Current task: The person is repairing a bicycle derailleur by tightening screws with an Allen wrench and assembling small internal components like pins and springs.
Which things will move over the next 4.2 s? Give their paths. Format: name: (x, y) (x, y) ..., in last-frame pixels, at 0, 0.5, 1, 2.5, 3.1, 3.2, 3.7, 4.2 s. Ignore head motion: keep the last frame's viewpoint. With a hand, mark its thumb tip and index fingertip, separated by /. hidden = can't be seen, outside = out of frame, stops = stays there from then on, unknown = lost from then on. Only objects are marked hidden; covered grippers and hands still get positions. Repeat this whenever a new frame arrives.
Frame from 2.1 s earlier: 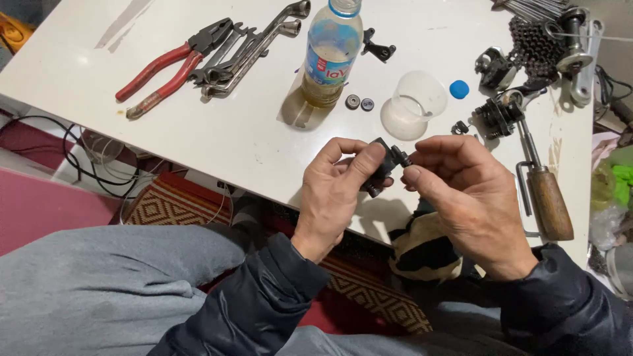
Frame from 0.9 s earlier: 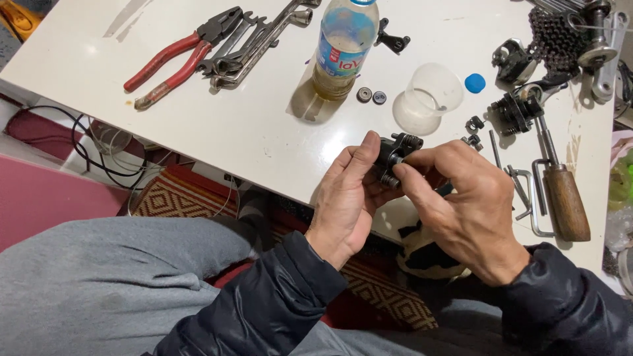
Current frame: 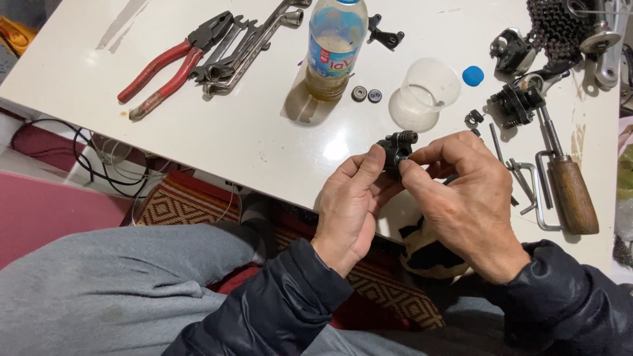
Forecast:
black derailleur body: (395, 153) (394, 150) (388, 152) (393, 170) (388, 170) stops
clear plastic cup: (428, 86) (428, 86) (428, 86) (428, 86) (428, 86) (428, 86) (436, 63) (435, 65)
left hand: (373, 155)/(382, 158) (368, 152)/(381, 158) (361, 147)/(375, 151) (406, 193)/(392, 155) (402, 188)/(386, 155) stops
right hand: (411, 168)/(415, 168) (410, 168)/(415, 163) (454, 145)/(440, 139) (414, 195)/(407, 157) (430, 125)/(467, 61) (421, 128)/(454, 64) (428, 88)/(466, 37) (391, 118)/(389, 105)

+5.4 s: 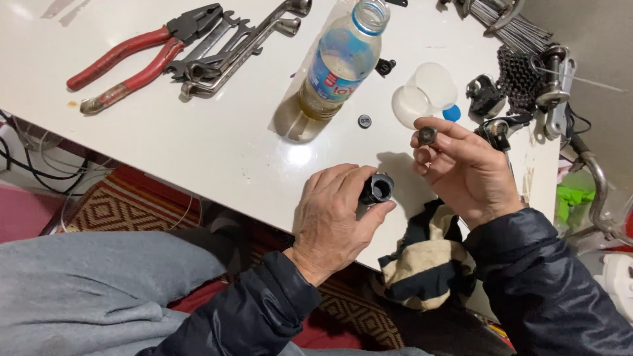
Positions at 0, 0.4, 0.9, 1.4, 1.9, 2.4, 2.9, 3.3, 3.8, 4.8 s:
silver round cap nut: (427, 134) (411, 133) (394, 132) (394, 133) (393, 135) (392, 136) (385, 129) (376, 121) stops
right hand: (442, 140)/(422, 121) (420, 138)/(409, 126) (394, 141)/(394, 127) (373, 130)/(377, 115) (375, 132)/(377, 120) (398, 147)/(398, 134) (391, 139)/(393, 126) (383, 130)/(385, 120) (382, 126)/(385, 117) (378, 129)/(380, 120)

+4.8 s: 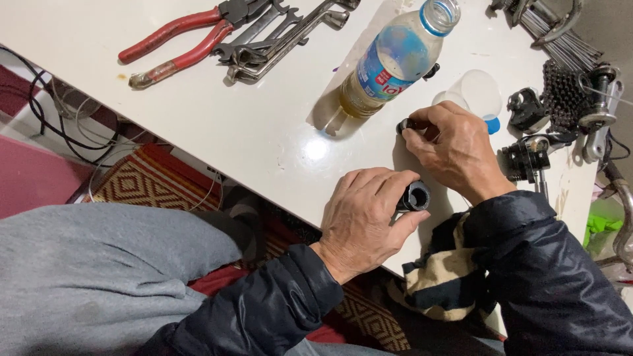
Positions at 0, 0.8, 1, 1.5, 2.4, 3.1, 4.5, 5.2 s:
silver round cap nut: (408, 124) (408, 125) (409, 125) (445, 149) (446, 177) (443, 175) (423, 196) (425, 196)
dark round bushing: (402, 127) (402, 127) (403, 127) (439, 150) (442, 177) (439, 176) hidden hidden
left hand: (421, 214)/(413, 176) (422, 214)/(413, 176) (422, 214)/(413, 176) (421, 213)/(417, 173) (417, 212)/(441, 165) (416, 214)/(433, 161) (412, 210)/(415, 176) (411, 212)/(418, 176)
right hand: (412, 135)/(414, 125) (412, 135)/(414, 124) (413, 135)/(416, 124) (458, 156)/(443, 141) (458, 182)/(442, 169) (455, 184)/(443, 165) (431, 212)/(424, 186) (432, 215)/(430, 191)

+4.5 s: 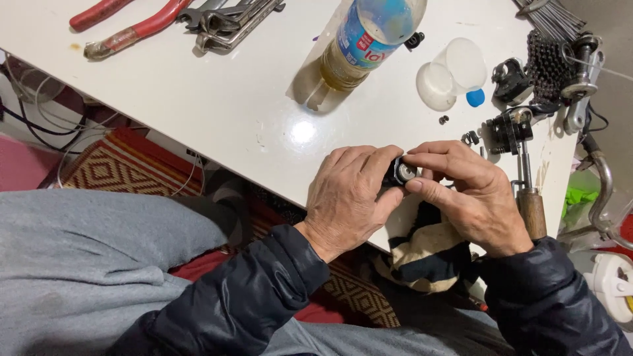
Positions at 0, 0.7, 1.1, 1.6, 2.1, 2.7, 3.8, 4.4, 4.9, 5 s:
right hand: (415, 188)/(407, 162) (416, 191)/(413, 167) (415, 190)/(415, 168) (415, 188)/(416, 167) (408, 191)/(419, 168) (425, 188)/(429, 165) (416, 203)/(430, 159) (415, 200)/(429, 161) (416, 212)/(422, 174) (407, 212)/(415, 167)

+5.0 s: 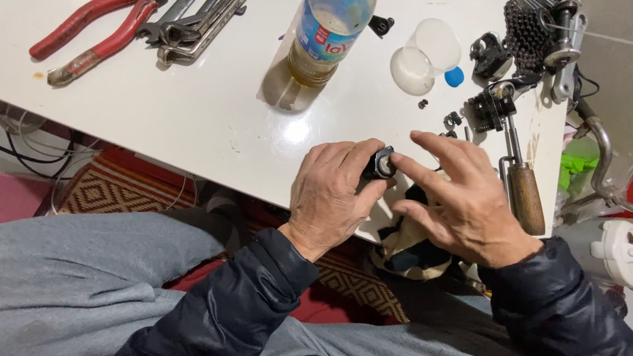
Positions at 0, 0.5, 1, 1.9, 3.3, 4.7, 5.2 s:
thin dark Allen key: (467, 134) (467, 134) (467, 134) (467, 134) (467, 134) (500, 127) (458, 152)
right hand: (392, 204)/(395, 157) (389, 213)/(383, 174) (442, 176)/(448, 156) (466, 174)/(470, 165) (468, 169)/(473, 167) (501, 142)/(521, 83) (469, 171)/(457, 143)

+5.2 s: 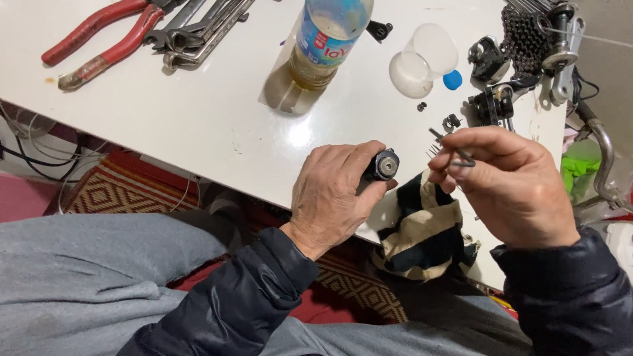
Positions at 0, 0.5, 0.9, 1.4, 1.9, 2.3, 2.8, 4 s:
black derailleur body: (384, 165) (384, 164) (385, 165) (389, 164) (389, 165) (389, 157) (392, 153) (401, 156)
silver round cap nut: (388, 166) (388, 165) (389, 165) (393, 165) (392, 165) (394, 158) (396, 153) (404, 156)
thin dark Allen key: (450, 146) (420, 159) (416, 153) (516, 130) (500, 160) (486, 155) (486, 155) hidden
silver Allen key: (484, 195) (484, 195) (484, 195) (484, 195) (484, 195) (493, 188) (512, 155) (492, 149)
left hand: (387, 182)/(382, 148) (387, 184)/(382, 146) (389, 184)/(383, 146) (394, 184)/(390, 146) (394, 183)/(390, 147) (395, 175)/(389, 141) (397, 169)/(392, 138) (408, 175)/(403, 140)
right hand: (465, 167)/(453, 140) (427, 175)/(417, 150) (417, 166)/(411, 149) (509, 131)/(498, 122) (489, 173)/(496, 169) (490, 188)/(492, 183) (531, 162)/(520, 146) (488, 155)/(484, 140)

